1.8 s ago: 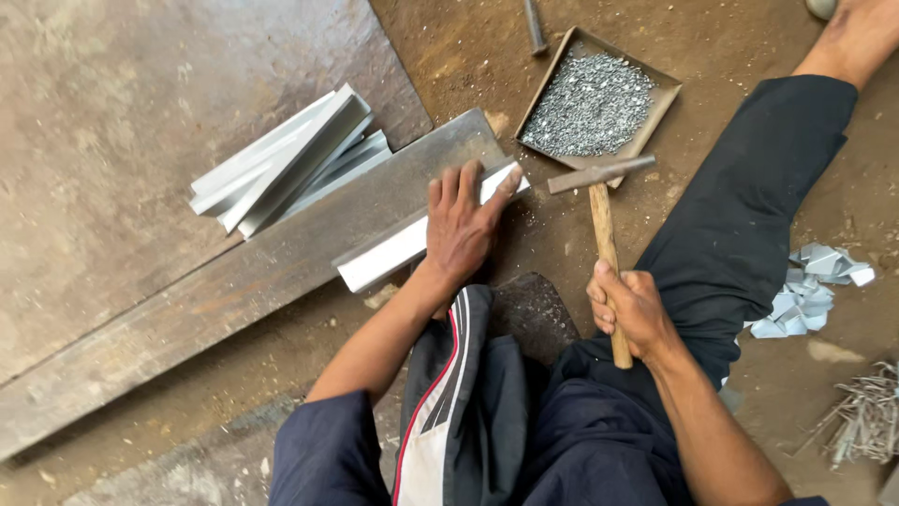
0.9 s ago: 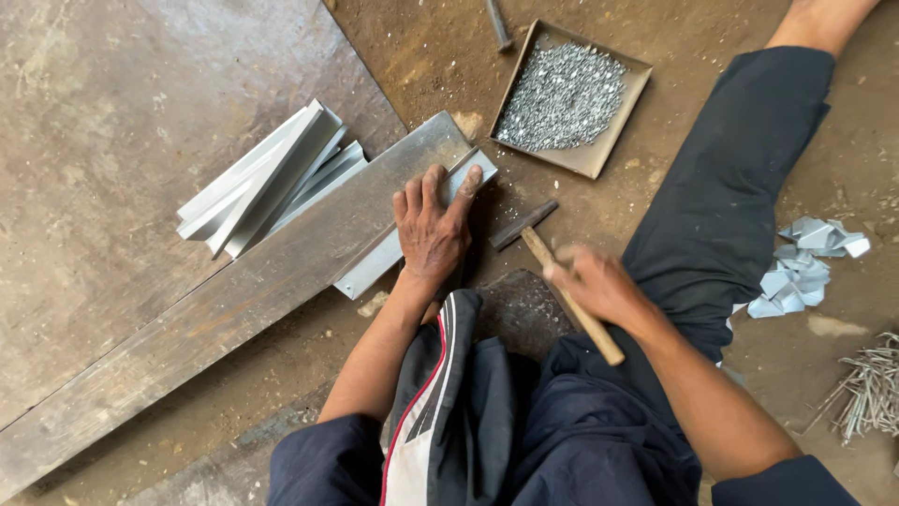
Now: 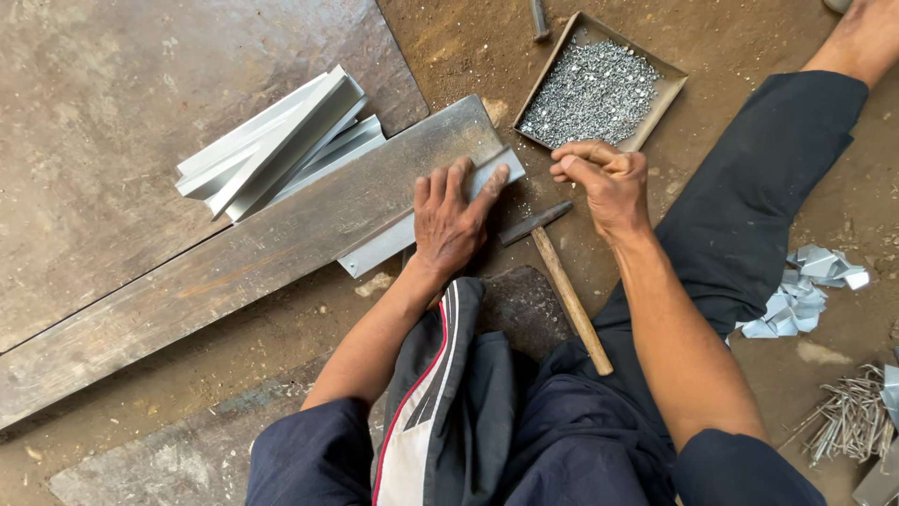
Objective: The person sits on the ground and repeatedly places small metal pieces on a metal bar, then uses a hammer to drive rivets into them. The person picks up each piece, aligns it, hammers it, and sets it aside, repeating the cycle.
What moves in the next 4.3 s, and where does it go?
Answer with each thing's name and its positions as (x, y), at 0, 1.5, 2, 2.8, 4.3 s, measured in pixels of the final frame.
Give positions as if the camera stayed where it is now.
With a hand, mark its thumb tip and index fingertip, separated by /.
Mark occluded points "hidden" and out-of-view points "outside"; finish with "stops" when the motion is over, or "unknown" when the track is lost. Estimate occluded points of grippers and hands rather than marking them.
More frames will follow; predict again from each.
wooden-handled hammer: (559, 274) (559, 274) (555, 271) (570, 236) (580, 252)
left hand: (481, 202)/(506, 165) (496, 197)/(497, 128) (503, 187)/(501, 131) (504, 184)/(507, 127) (509, 176)/(491, 115)
right hand: (568, 158)/(561, 154) (508, 157)/(514, 133) (541, 279)/(570, 282) (569, 251)/(567, 266) (575, 277)/(588, 303)

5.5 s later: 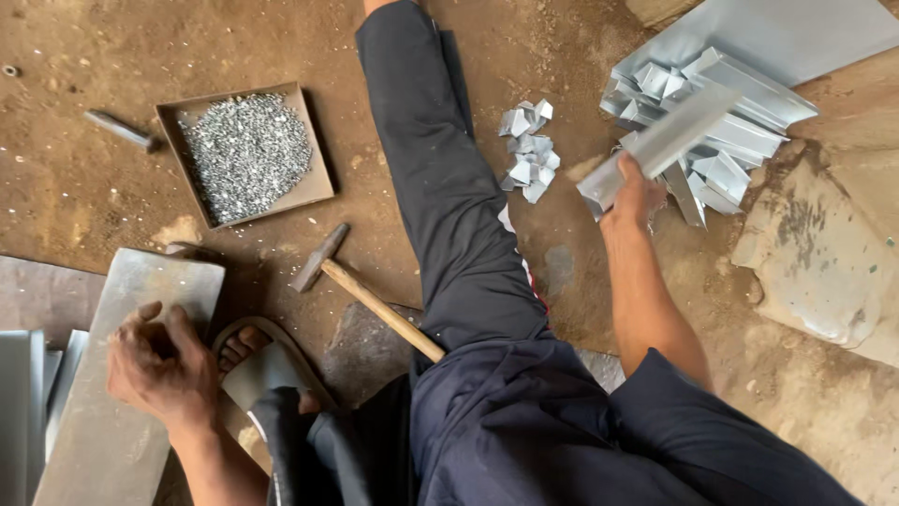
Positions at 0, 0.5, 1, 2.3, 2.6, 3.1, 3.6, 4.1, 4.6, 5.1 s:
folded sheet-metal channel: (660, 145) (742, 156) hidden hidden hidden hidden hidden hidden hidden hidden
folded sheet-metal channel: hidden hidden outside (15, 462) (90, 412) (117, 251) (218, 251) (202, 249) (102, 410) (127, 401)
left hand: (165, 318)/(161, 318) (176, 315)/(175, 321) (23, 412)/outside outside (76, 391)/outside (148, 300)/(73, 287) (223, 270)/(199, 243) (189, 274)/(131, 243) (163, 401)/(100, 367) (171, 405)/(108, 382)
right hand: (626, 143)/(647, 150) (770, 128)/(765, 151) (503, 171)/(502, 164) (391, 203)/(398, 209) (391, 208)/(396, 212) (190, 339)/(152, 274) (236, 290)/(221, 263) (215, 298)/(211, 267) (497, 127)/(500, 130) (524, 173)/(536, 180)

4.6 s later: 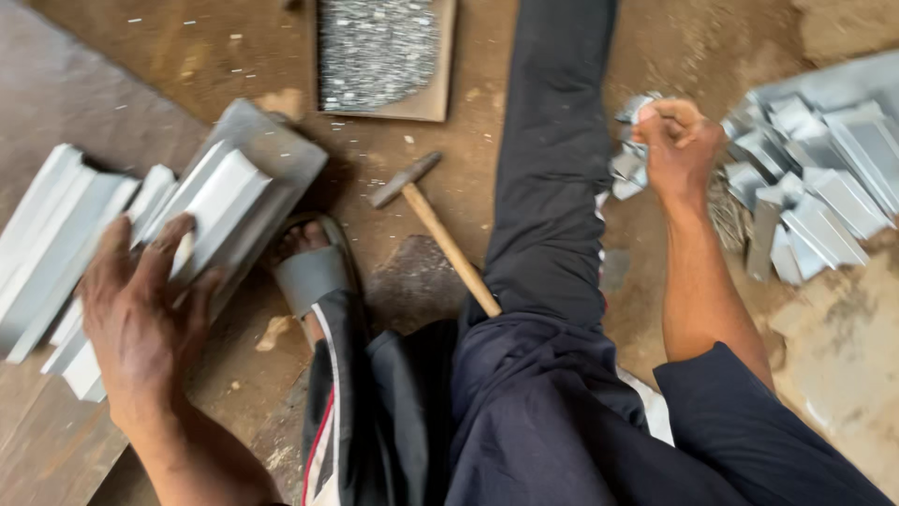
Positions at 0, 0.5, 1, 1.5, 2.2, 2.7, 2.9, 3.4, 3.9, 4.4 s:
folded sheet-metal channel: (176, 260) (189, 258) (178, 261) (178, 261) (178, 261) (178, 261) (178, 261) (178, 261) (178, 261) (214, 220)
small folded metal cap: hidden hidden hidden hidden (399, 201) (386, 219) (381, 225) (374, 216) (372, 217) (306, 119)
left hand: (230, 271)/(186, 217) (226, 277)/(178, 234) (262, 245)/(230, 229) (304, 230)/(297, 217) (399, 229)/(387, 177) (391, 235)/(361, 161) (391, 246)/(361, 160) (384, 220)/(351, 139) (376, 228)/(325, 149) (272, 197)/(225, 165)
right hand: (636, 111)/(636, 115) (626, 169)/(633, 180) (620, 173)/(636, 185) (628, 180)/(626, 175) (410, 199)/(396, 188) (396, 238)/(377, 203) (392, 252)/(370, 221) (373, 235)/(359, 202) (381, 233)/(364, 197) (317, 142)/(295, 104)

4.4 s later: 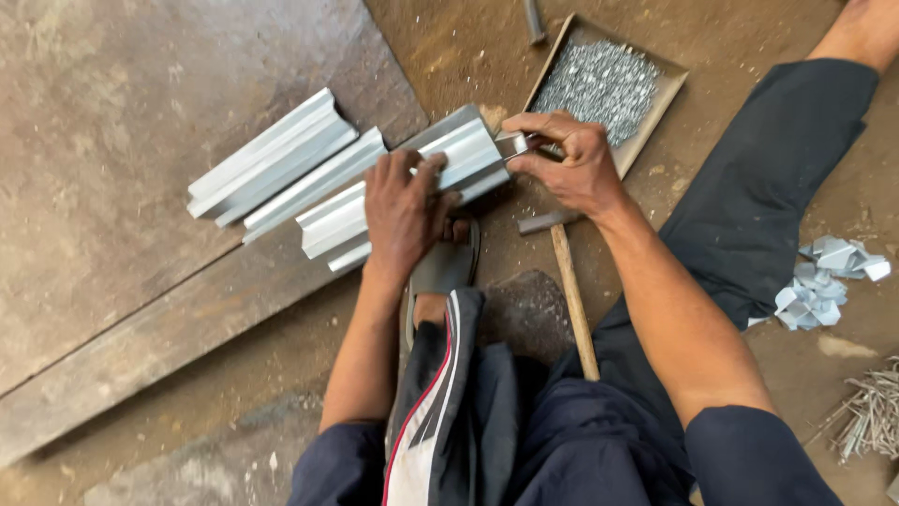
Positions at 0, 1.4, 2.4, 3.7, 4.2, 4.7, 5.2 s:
wooden-handled hammer: (569, 278) (617, 164) (563, 272) (563, 272) (567, 272) (547, 172) (519, 168)
folded sheet-metal channel: (403, 195) (414, 173) (412, 174) (396, 151) (404, 166) stops
left hand: (455, 196)/(437, 157) (507, 139)/(503, 96) (496, 149)/(510, 115) (469, 54)/(485, 83) (487, 87)/(499, 98) (492, 80)/(496, 70) (492, 73)/(507, 85)
right hand: (512, 167)/(511, 130) (583, 201)/(591, 222) (580, 212)/(591, 200) (489, 128)/(487, 120) (551, 248)/(573, 244) (569, 228)/(565, 251) (551, 212)/(559, 229)

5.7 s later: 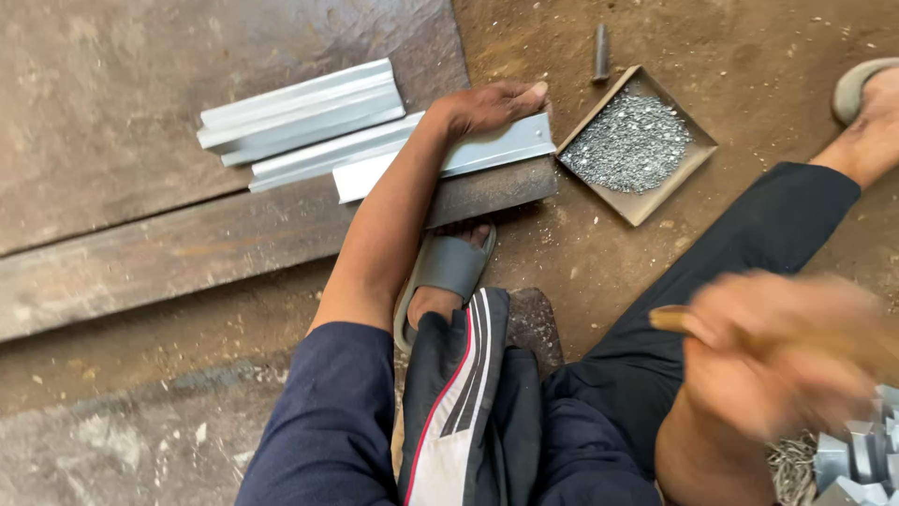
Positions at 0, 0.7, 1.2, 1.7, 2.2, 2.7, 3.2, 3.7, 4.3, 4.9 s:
wooden-handled hammer: (801, 342) (580, 304) (643, 255) (612, 286) (584, 305) (584, 305) (584, 305) (584, 305) (584, 305) (593, 298)
folded sheet-metal channel: (444, 155) (444, 163) (463, 221) (465, 215) (467, 215) (465, 214) (466, 236) (464, 218) (459, 210) (458, 201)
left hand: (562, 88)/(545, 88) (537, 170)/(540, 125) (511, 217)/(553, 189) (515, 216)/(553, 189) (521, 215)/(554, 187) (523, 211)/(555, 184) (527, 244)/(558, 222) (520, 223)/(550, 198) (530, 221)/(557, 158) (539, 212)/(564, 155)
right hand: (754, 338)/(707, 302) (571, 324)/(588, 352) (608, 284)/(618, 313) (581, 314)/(590, 338) (627, 177)/(626, 175) (640, 175)/(636, 169) (562, 196)/(562, 188) (563, 194)/(558, 180) (547, 189)/(548, 175) (573, 306)/(571, 316)

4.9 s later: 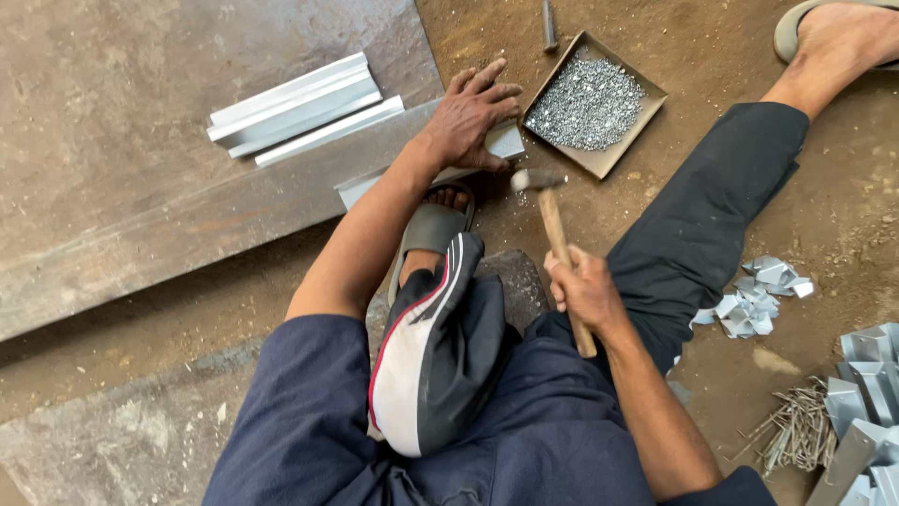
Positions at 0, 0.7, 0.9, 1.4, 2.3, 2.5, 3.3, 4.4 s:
wooden-handled hammer: (556, 236) (538, 185) (555, 190) (566, 172) (548, 260) (564, 282) stops
folded sheet-metal channel: (431, 166) (428, 167) (432, 169) (430, 164) (447, 180) (440, 115) hidden hidden
folded sheet-metal channel: (329, 132) (329, 132) (329, 132) (329, 132) (329, 132) (329, 132) (394, 158) (435, 181)
left hand: (505, 170)/(520, 115) (509, 170)/(527, 110) (511, 171)/(527, 109) (510, 168)/(525, 108) (501, 157)/(498, 146) (426, 98)/(424, 90) (423, 183)/(412, 143) (476, 204)/(481, 182)
right hand: (550, 258)/(550, 270) (555, 217)/(553, 236) (571, 216)/(552, 250) (569, 213)/(566, 234) (533, 262)/(555, 263) (541, 244)/(550, 235) (487, 172)/(492, 137) (740, 334)/(737, 332)

